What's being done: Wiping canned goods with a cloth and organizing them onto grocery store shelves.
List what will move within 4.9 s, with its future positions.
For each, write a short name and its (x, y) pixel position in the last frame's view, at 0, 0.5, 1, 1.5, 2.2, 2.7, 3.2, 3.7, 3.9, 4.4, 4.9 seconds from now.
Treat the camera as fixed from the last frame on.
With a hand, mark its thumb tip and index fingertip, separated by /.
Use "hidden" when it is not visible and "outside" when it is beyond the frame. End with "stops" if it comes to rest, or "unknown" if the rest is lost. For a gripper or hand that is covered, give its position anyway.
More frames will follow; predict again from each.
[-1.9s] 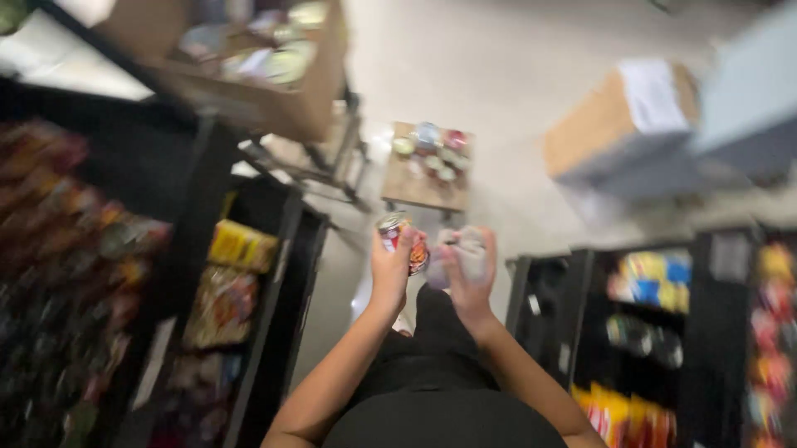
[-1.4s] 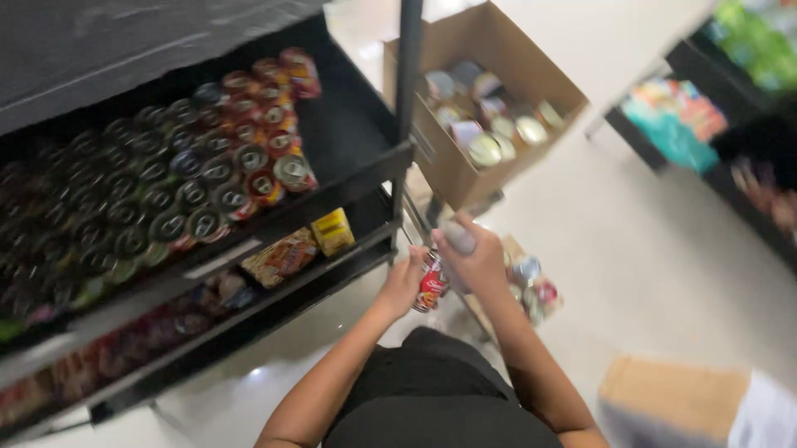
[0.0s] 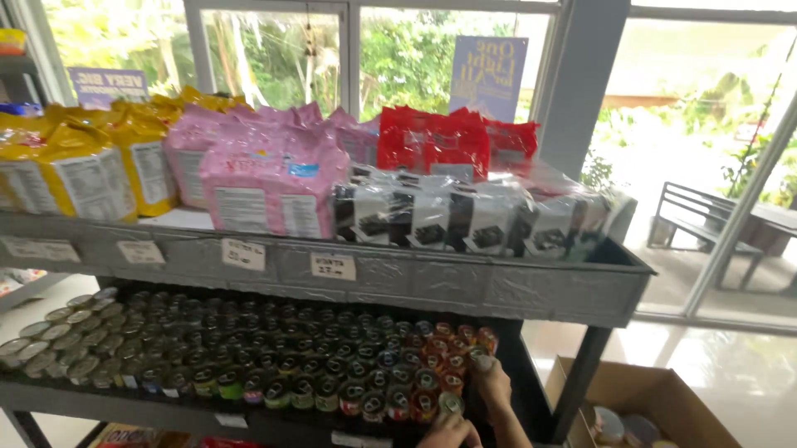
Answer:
gray wiping cloth: (481, 377) (503, 411) outside outside outside outside outside outside outside outside outside
small red pull-tab can: (481, 365) (494, 353) stops
left hand: (476, 436)/(468, 432) outside outside outside outside outside outside outside outside outside outside
right hand: (468, 363)/(486, 358) (497, 403)/(513, 392) outside outside outside outside outside outside outside outside outside

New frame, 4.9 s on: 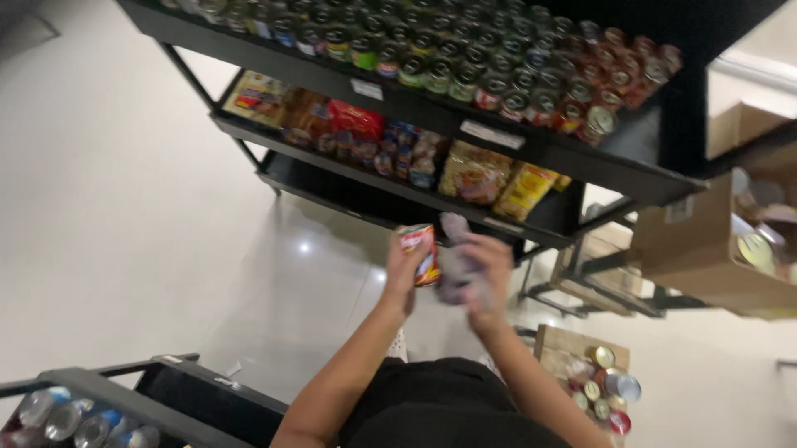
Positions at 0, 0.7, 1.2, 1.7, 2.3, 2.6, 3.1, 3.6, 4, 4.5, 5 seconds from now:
gray wiping cloth: (458, 264) (585, 286) (621, 300) (683, 224) (619, 147) (629, 131) (590, 288) (628, 406) (607, 407) (561, 389) (658, 391)
small red pull-tab can: (420, 255) (539, 316) (609, 252) (652, 193) (624, 116) (624, 114) (652, 112) stops
small red pull-tab can: (580, 401) (580, 401) (580, 401) (580, 401) (580, 401) (580, 401) (580, 401) (580, 401) (580, 401) (574, 378) (620, 367)
left hand: (431, 246)/(419, 236) (558, 280)/(563, 313) (605, 228)/(619, 253) (644, 162)/(637, 170) (614, 147)/(610, 128) (616, 151)/(618, 130) (589, 278)/(587, 272) (589, 353)/(595, 344) (570, 363)/(574, 352) (549, 372)/(554, 362) (623, 379)/(641, 348)
right hand: (460, 270)/(461, 249) (564, 275)/(558, 276) (603, 295)/(618, 274) (655, 203)/(675, 177) (616, 123)/(647, 101) (611, 131)/(648, 118) (591, 275)/(603, 270) (653, 394)/(673, 414) (610, 394)/(627, 399) (572, 368)/(584, 387) (654, 366)/(655, 366)

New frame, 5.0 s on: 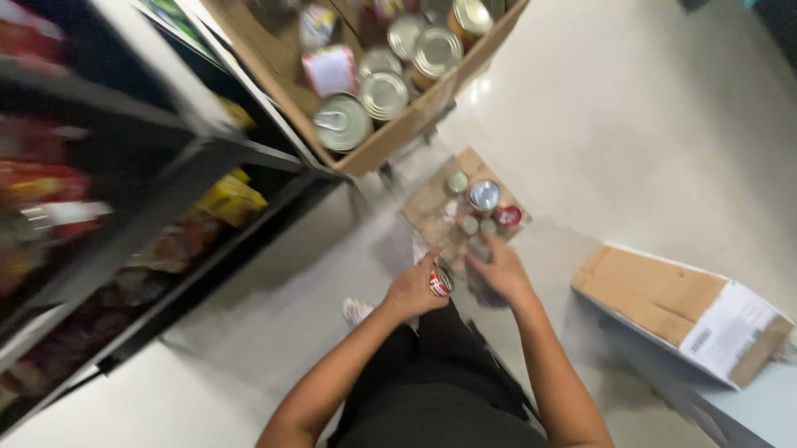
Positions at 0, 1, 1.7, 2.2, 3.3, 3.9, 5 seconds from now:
gray wiping cloth: (482, 271) (255, 407) outside outside (294, 297) (100, 179) (320, 203)
small red pull-tab can: (440, 280) (324, 343) (272, 342) (300, 343) (324, 280) (102, 66) (131, 102)
left hand: (445, 299)/(440, 245) (348, 386)/(300, 324) (205, 397)/(277, 380) (251, 436)/(267, 366) (270, 311)/(283, 273) (67, 106)/outside (271, 208)/(278, 199)
right hand: (458, 258)/(468, 240) (231, 423)/(239, 392) outside outside/(248, 447) (257, 288)/(268, 281) (54, 177)/(39, 141) (310, 185)/(323, 161)

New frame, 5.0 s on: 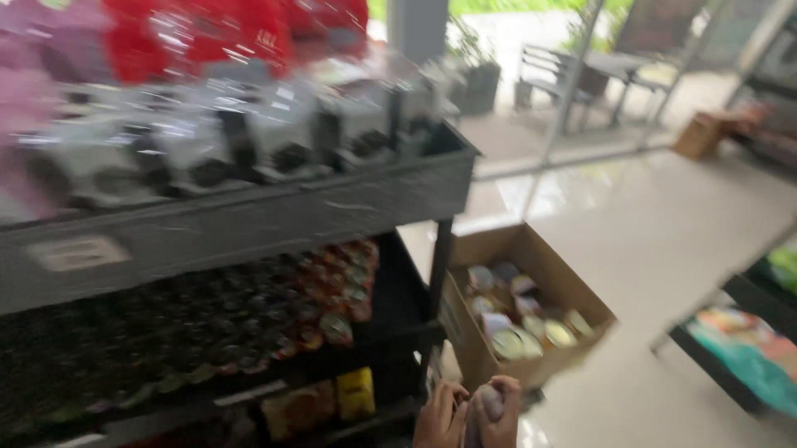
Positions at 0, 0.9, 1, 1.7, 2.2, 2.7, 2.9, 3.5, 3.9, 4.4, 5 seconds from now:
gray wiping cloth: (483, 411) outside outside outside outside outside outside outside outside outside outside
left hand: (464, 396)/(462, 395) outside outside outside outside outside outside outside outside outside outside
right hand: (478, 396)/(495, 380) outside outside outside outside outside outside outside outside outside outside

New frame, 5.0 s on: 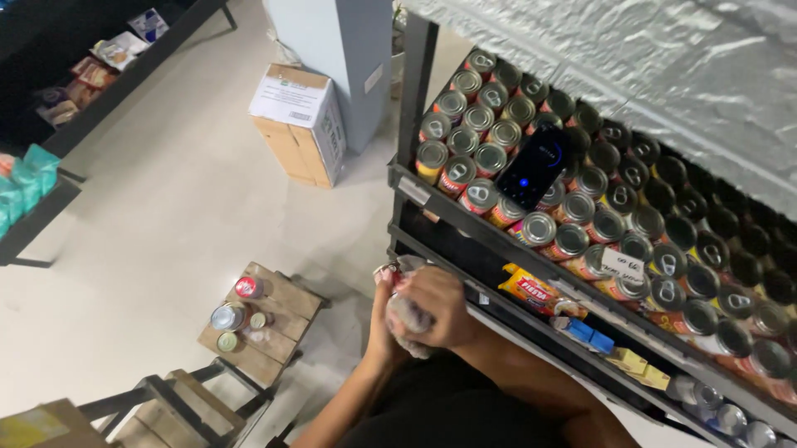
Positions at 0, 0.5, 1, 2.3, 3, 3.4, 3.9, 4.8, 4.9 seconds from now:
gray wiping cloth: (408, 317) (371, 287) (276, 422) outside outside (263, 403) (284, 316) (281, 363) (264, 372)
small red pull-tab can: (390, 277) (368, 319) (334, 420) outside outside stops
small red pull-tab can: (259, 320) (259, 320) (259, 320) (259, 320) (259, 320) (259, 320) (259, 320) outside outside
left hand: (385, 277)/(414, 281) (366, 317)/(361, 280) outside/(317, 399) outside outside outside (311, 391)/(299, 392) (293, 390)/(243, 412) (278, 396)/(241, 405)
right hand: (393, 316)/(404, 296) (353, 266)/(354, 247) (271, 446)/(267, 425) outside outside (268, 413)/(243, 395) (275, 320)/(264, 304) (278, 378)/(260, 383) (263, 393)/(245, 402)

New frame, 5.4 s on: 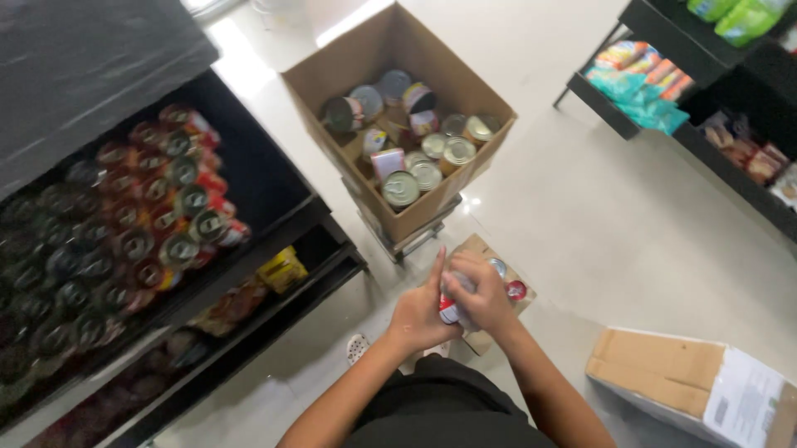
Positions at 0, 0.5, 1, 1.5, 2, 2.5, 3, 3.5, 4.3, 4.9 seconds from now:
gray wiping cloth: (462, 296) (373, 307) (313, 375) (246, 370) (238, 373) (271, 299) (243, 172) (251, 145) (329, 288) (490, 311)
small red pull-tab can: (448, 309) (383, 317) (309, 369) (256, 419) (241, 369) (237, 291) (225, 136) (238, 131) (199, 153) hidden
left hand: (459, 328)/(435, 246) (400, 336)/(375, 261) (338, 374)/(281, 295) (291, 413)/(192, 377) (274, 361)/(192, 334) (262, 303)/(206, 259) (240, 214)/(193, 173) (231, 227)/(192, 186) (322, 296)/(311, 269) (443, 319)/(448, 301)
right hand: (446, 283)/(451, 276) (371, 317)/(380, 310) (297, 370)/(304, 367) (226, 383)/(242, 373) (231, 410)/(208, 349) (238, 315)/(245, 266) (227, 146)/(223, 103) (235, 155)/(261, 130) (324, 287)/(321, 268) (484, 304)/(500, 291)

